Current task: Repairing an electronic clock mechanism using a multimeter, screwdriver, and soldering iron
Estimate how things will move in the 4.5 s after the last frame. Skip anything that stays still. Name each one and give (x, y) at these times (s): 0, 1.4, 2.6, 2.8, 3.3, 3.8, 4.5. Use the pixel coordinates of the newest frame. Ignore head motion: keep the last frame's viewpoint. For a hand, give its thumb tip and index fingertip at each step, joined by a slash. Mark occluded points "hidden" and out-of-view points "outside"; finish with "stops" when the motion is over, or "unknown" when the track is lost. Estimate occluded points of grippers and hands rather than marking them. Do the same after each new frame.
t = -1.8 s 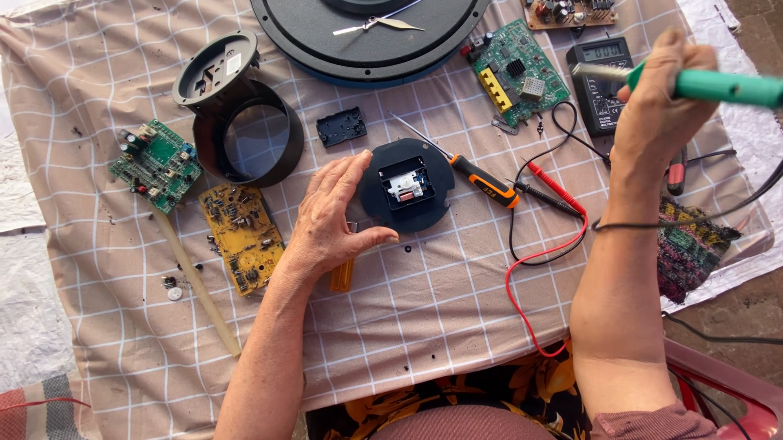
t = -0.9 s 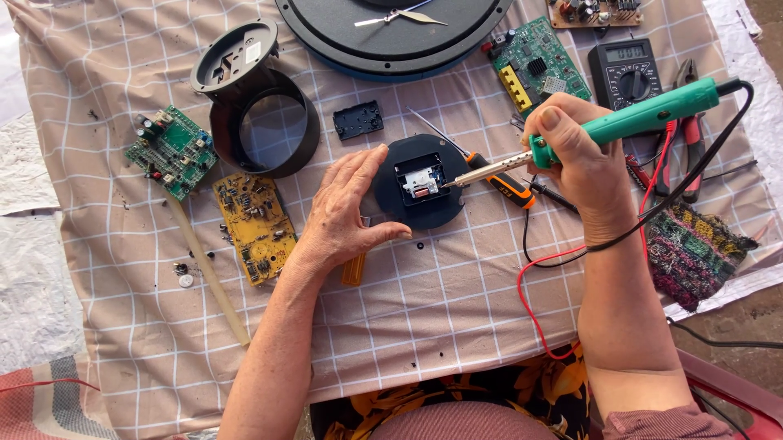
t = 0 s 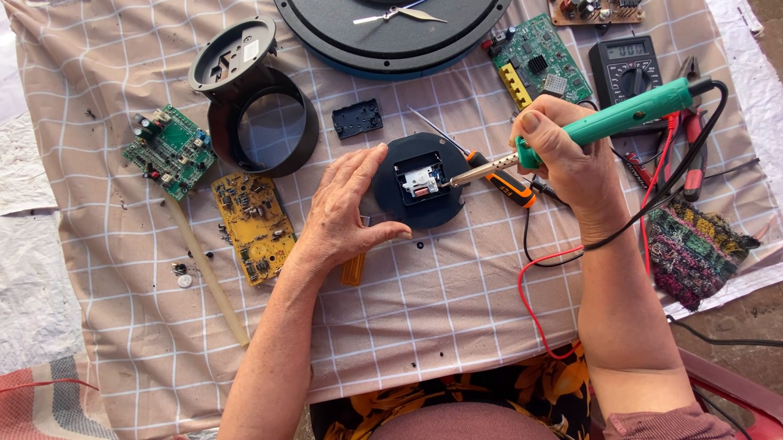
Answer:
green-handled soldering iron: (569, 137) (570, 135) (570, 133) (570, 132) (570, 134) (571, 134) (752, 95)
right hand: (521, 112)/(513, 136) (521, 112)/(515, 135) (521, 110)/(516, 135) (522, 112)/(515, 135) (523, 112)/(517, 136) (520, 113)/(515, 137) (773, 41)/(702, 71)

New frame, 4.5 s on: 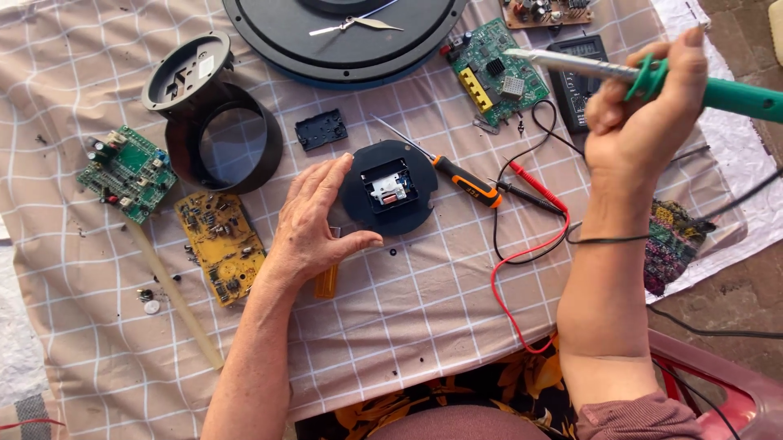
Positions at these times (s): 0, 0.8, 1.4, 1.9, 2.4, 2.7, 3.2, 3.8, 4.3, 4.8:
green-handled soldering iron: (683, 89) (636, 80) (627, 80) stops
right hand: (695, 38)/(638, 69) (621, 37)/(599, 74) (610, 39)/(593, 72) (606, 42)/(592, 74) (607, 42)/(595, 71) (608, 42)/(600, 73) (609, 39)/(594, 75) (606, 39)/(591, 74) (604, 43)/(589, 76) (602, 47)/(591, 75)

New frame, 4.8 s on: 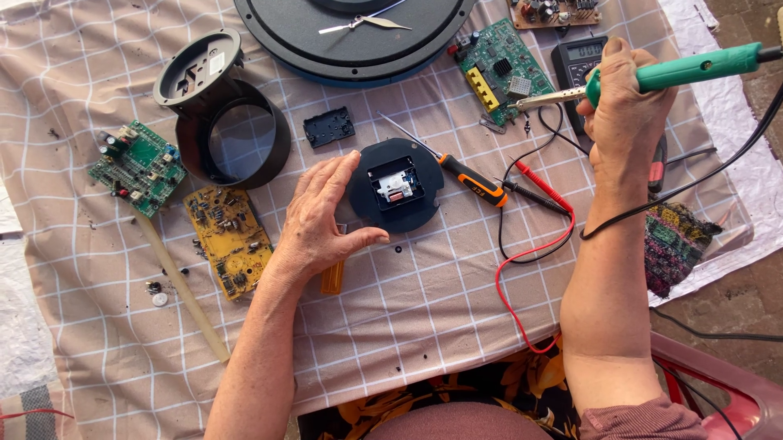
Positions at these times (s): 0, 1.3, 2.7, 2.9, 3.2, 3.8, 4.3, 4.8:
green-handled soldering iron: (636, 79) (537, 133) (533, 128) stops
right hand: (614, 47)/(602, 76) (494, 100)/(486, 129) stops

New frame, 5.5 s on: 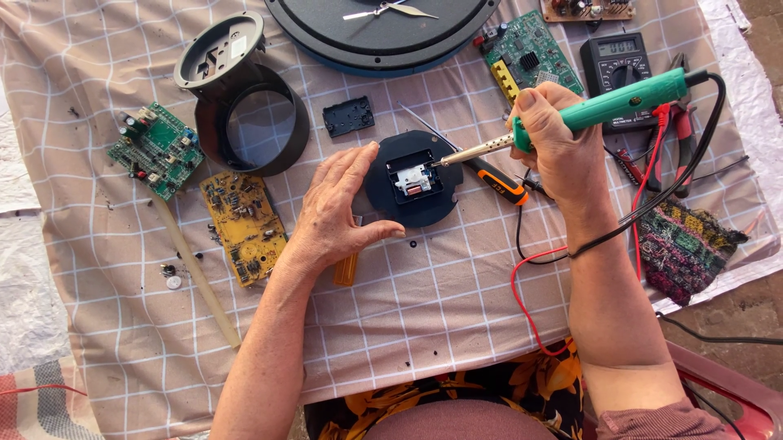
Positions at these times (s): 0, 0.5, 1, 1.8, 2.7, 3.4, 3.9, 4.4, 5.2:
green-handled soldering iron: (559, 121) (560, 120) (561, 121) (703, 86) (673, 82) (659, 80) (657, 81) (656, 81) (666, 80)
right hand: (520, 90)/(511, 121) (521, 89)/(510, 121) (520, 90)/(510, 121) (714, 28)/(681, 59) (684, 31)/(648, 61) (668, 30)/(644, 61) (661, 30)/(641, 65) (656, 31)/(639, 63) (672, 32)/(652, 56)

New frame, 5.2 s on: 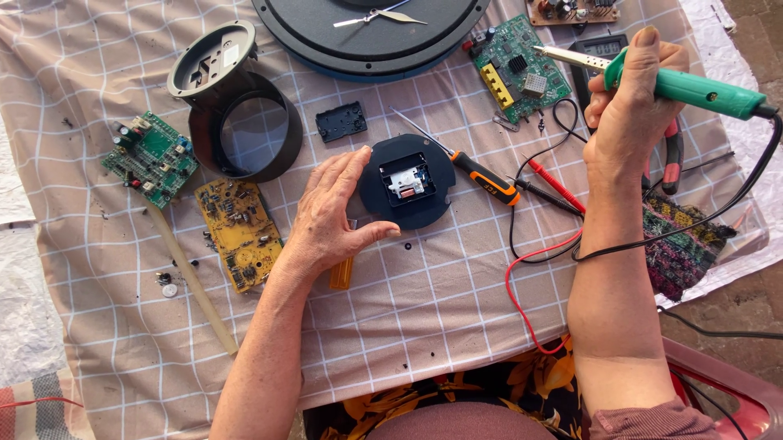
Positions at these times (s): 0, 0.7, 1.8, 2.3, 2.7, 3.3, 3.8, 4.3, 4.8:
green-handled soldering iron: (650, 79) (630, 81) (621, 81) (621, 83) (626, 82) (624, 82) (622, 83) (621, 83) (548, 122)
right hand: (653, 33)/(636, 57) (621, 37)/(614, 65) (608, 40)/(604, 67) (611, 39)/(605, 69) (615, 37)/(609, 71) (610, 38)/(607, 69) (608, 38)/(606, 67) (608, 39)/(606, 68) (550, 96)/(535, 124)

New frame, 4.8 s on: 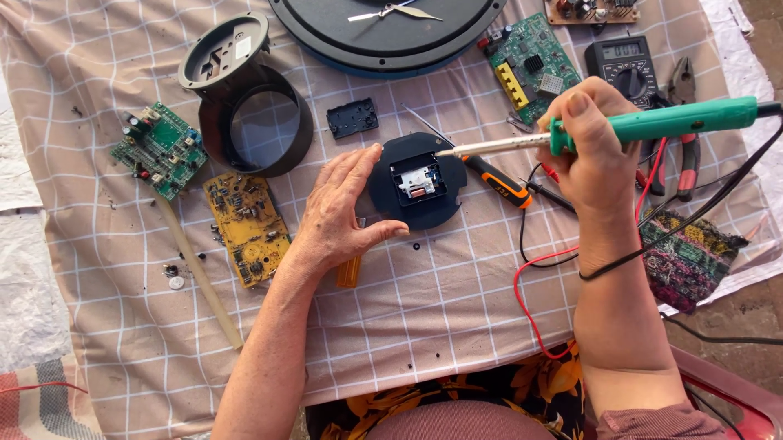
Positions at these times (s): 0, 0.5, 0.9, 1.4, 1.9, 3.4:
green-handled soldering iron: (599, 132) (609, 121) (559, 108) (540, 125) stops
orange and black screwdriver: (472, 161) (472, 161) (472, 161) (472, 161) (472, 161) (479, 129)
right hand: (572, 98)/(554, 126) (552, 102)/(542, 99) (512, 111)/(511, 73) (518, 97)/(517, 84) (451, 148)/(465, 109) (478, 163)/(483, 123)

